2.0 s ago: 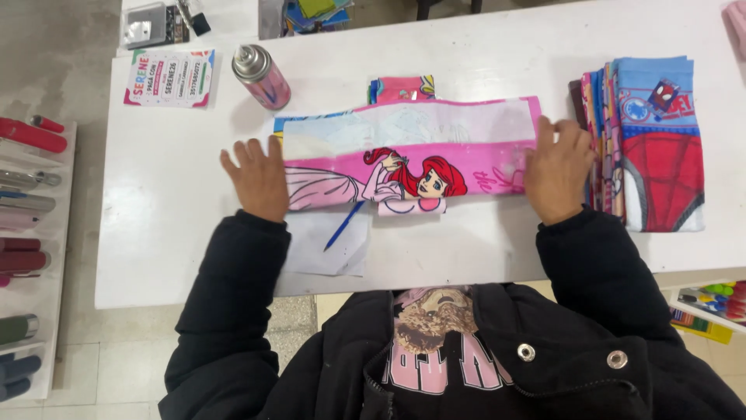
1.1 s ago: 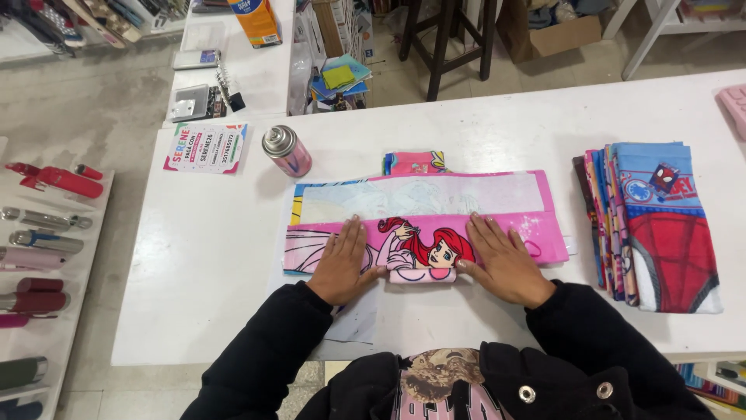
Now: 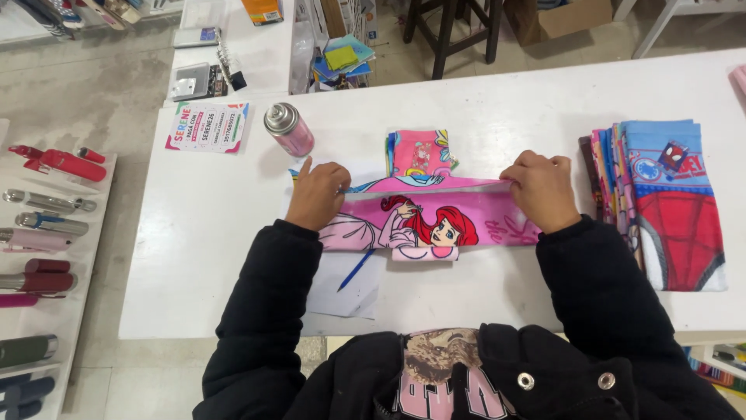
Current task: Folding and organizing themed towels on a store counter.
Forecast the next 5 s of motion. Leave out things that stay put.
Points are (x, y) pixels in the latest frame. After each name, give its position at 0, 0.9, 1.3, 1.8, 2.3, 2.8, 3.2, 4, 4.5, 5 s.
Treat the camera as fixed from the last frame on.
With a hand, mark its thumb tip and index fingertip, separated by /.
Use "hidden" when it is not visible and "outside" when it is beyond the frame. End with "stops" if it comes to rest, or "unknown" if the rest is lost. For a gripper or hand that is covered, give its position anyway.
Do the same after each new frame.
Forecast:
pink Disney princess towel: (425, 212) (422, 220) (420, 220) stops
left hand: (335, 191)/(342, 189) (416, 239)/(418, 204) (396, 249)/(384, 209) (378, 251)/(357, 213) (430, 248)/(425, 210) stops
right hand: (513, 181)/(504, 183) (441, 245)/(445, 207) (465, 249)/(479, 207) (483, 246)/(506, 203) (427, 249)/(434, 203) (427, 240)/(427, 201) (428, 241)/(429, 202) (429, 248)/(436, 202) (427, 251)/(436, 204) (430, 255)/(439, 206)

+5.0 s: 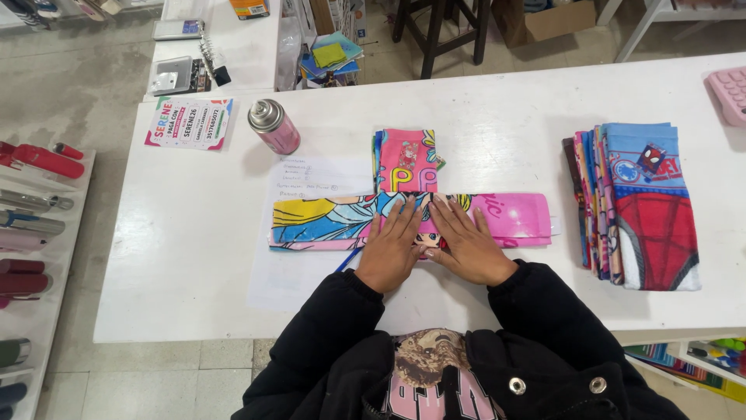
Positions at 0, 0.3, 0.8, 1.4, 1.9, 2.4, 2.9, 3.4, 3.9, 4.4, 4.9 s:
pink Disney princess towel: (410, 219) (410, 218) (417, 212) (414, 208) (440, 219) (478, 212) (473, 214) (465, 219) (454, 218) (441, 202) (450, 211)
left hand: (422, 248)/(419, 211) (423, 248)/(398, 202) (381, 238)/(345, 208) (307, 207)/(272, 169) (403, 184)/(391, 149) (419, 213)/(416, 184) (410, 202)/(409, 172) (434, 228)/(438, 205) (465, 266)/(469, 220) (422, 199)/(433, 177) (439, 226)/(457, 190)
right hand: (425, 254)/(434, 205) (441, 250)/(450, 204) (473, 239)/(489, 201) (403, 265)/(405, 217) (401, 252)/(426, 183) (515, 220)/(543, 194) (528, 217)/(538, 199) (513, 234)/(542, 207) (500, 227)/(514, 219) (469, 250)/(490, 212) (440, 246)/(455, 207)

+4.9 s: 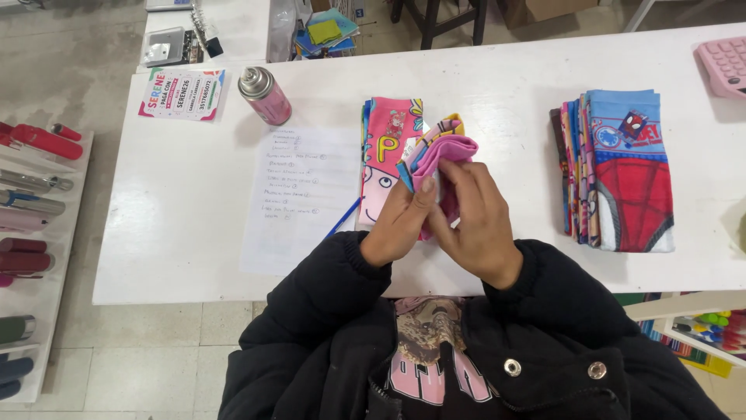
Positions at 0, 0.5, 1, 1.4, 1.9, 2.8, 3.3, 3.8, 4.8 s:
pink Disney princess towel: (438, 166) (434, 177) (437, 190) (444, 200) (424, 157) (405, 152) (402, 148) (409, 133) (409, 122)
stack of folded towels with pink Peppa Pig print: (388, 161) (388, 161) (388, 161) (388, 161) (388, 161) (388, 161) (388, 161) (388, 161) (374, 84)
left hand: (427, 179)/(447, 146) (413, 172)/(442, 155) (407, 175)/(446, 154) (440, 198)/(456, 167) (416, 231)/(409, 195) (415, 206)/(395, 144) (427, 220)/(418, 168) (431, 196)/(385, 134) (407, 175)/(386, 136)
right hand: (429, 202)/(443, 162) (440, 198)/(444, 190) (466, 180)/(481, 169) (457, 178)/(484, 145) (441, 109)/(434, 103) (420, 119)/(430, 86) (388, 147)/(383, 119) (431, 128)/(449, 106) (396, 170)/(398, 137)

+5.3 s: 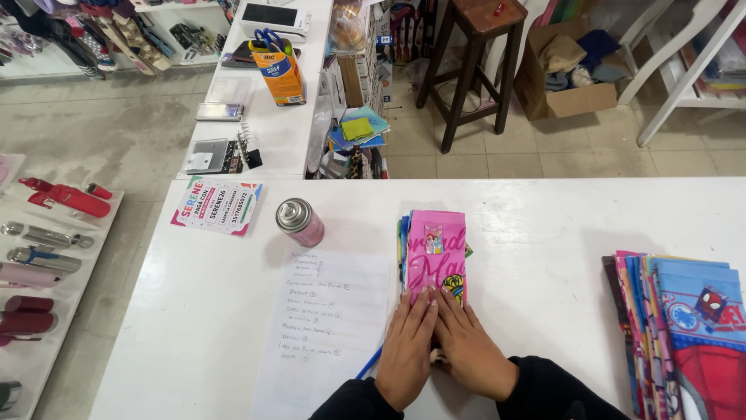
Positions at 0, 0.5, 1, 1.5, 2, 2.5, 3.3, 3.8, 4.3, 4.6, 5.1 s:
pink Disney princess towel: (436, 274) (432, 245) (432, 244) (428, 250) (421, 264) stops
blue and red Spider-Man towel: (709, 348) (709, 348) (709, 348) (709, 348) (709, 348) (709, 348) (617, 403) outside outside outside outside
stack of folded towels with pink Peppa Pig print: (404, 262) (402, 237) (402, 236) (397, 240) (394, 244) hidden hidden hidden hidden hidden hidden
left hand: (428, 344)/(432, 300) (425, 340)/(424, 298) (423, 339)/(423, 297) (421, 341)/(421, 299) (451, 397)/(443, 347) outside/(570, 398) outside/(611, 409) outside outside outside outside
right hand: (434, 359)/(427, 299) (432, 342)/(427, 293) (431, 343)/(426, 294) (430, 343)/(424, 295) (456, 392)/(456, 336) outside/(649, 396) outside outside outside outside outside

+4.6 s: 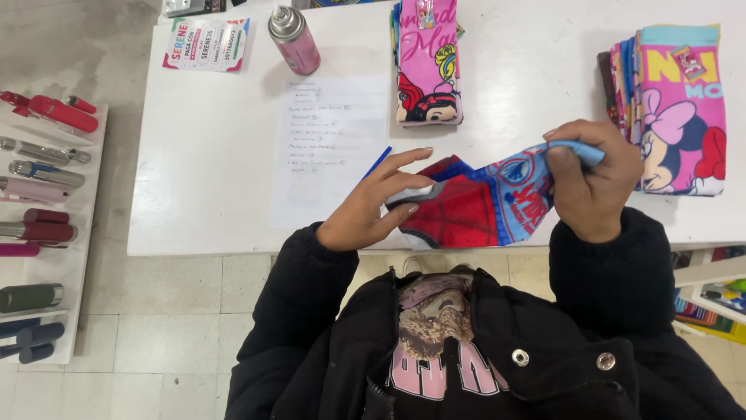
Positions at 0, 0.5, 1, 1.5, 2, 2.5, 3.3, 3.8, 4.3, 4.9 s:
blue and red Spider-Man towel: (478, 204) (567, 183) (432, 131) (423, 167) (417, 165) (423, 159) (433, 207) (427, 165) (428, 160) (418, 158)
left hand: (407, 212)/(432, 182) (403, 212)/(403, 197) (282, 140)/(284, 135) (329, 174)/(326, 164) (330, 183)/(324, 172) (270, 185)/(264, 177) (172, 232)/(161, 221) (295, 126)/(280, 89) (400, 188)/(389, 141) (346, 183)/(316, 144)
right hand: (555, 142)/(558, 142) (701, 107)/(690, 106) (605, 125)/(610, 116) (532, 162)/(528, 146) (513, 166)/(520, 154) (585, 152)/(585, 141) (728, 158)/(724, 157) (559, 95)/(574, 82) (442, 205)/(455, 159) (484, 211)/(511, 167)

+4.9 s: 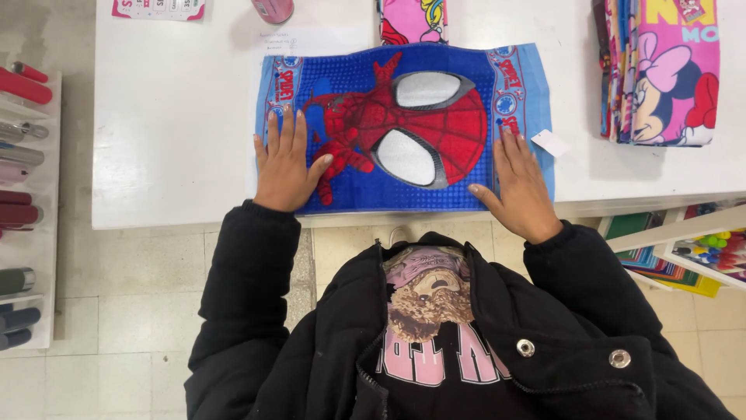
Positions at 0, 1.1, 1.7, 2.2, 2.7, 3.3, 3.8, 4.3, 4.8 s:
blue and red Spider-Man towel: (406, 128) (409, 129) (418, 124) (431, 117) (419, 149) (410, 145) stops
left hand: (329, 156)/(295, 112) (283, 163)/(250, 146) (282, 146)/(259, 117) (223, 130)/(214, 117) (224, 122)/(213, 107) (268, 119)/(263, 101) (403, 173)/(392, 125) (335, 235)/(341, 183) (316, 224)/(311, 198)
right hand: (474, 185)/(503, 139) (525, 159)/(557, 141) (546, 151)/(569, 139) (650, 117)/(666, 95) (619, 108)/(649, 73) (555, 88)/(571, 68) (433, 159)/(444, 116) (517, 221)/(506, 188) (547, 177)/(539, 161)

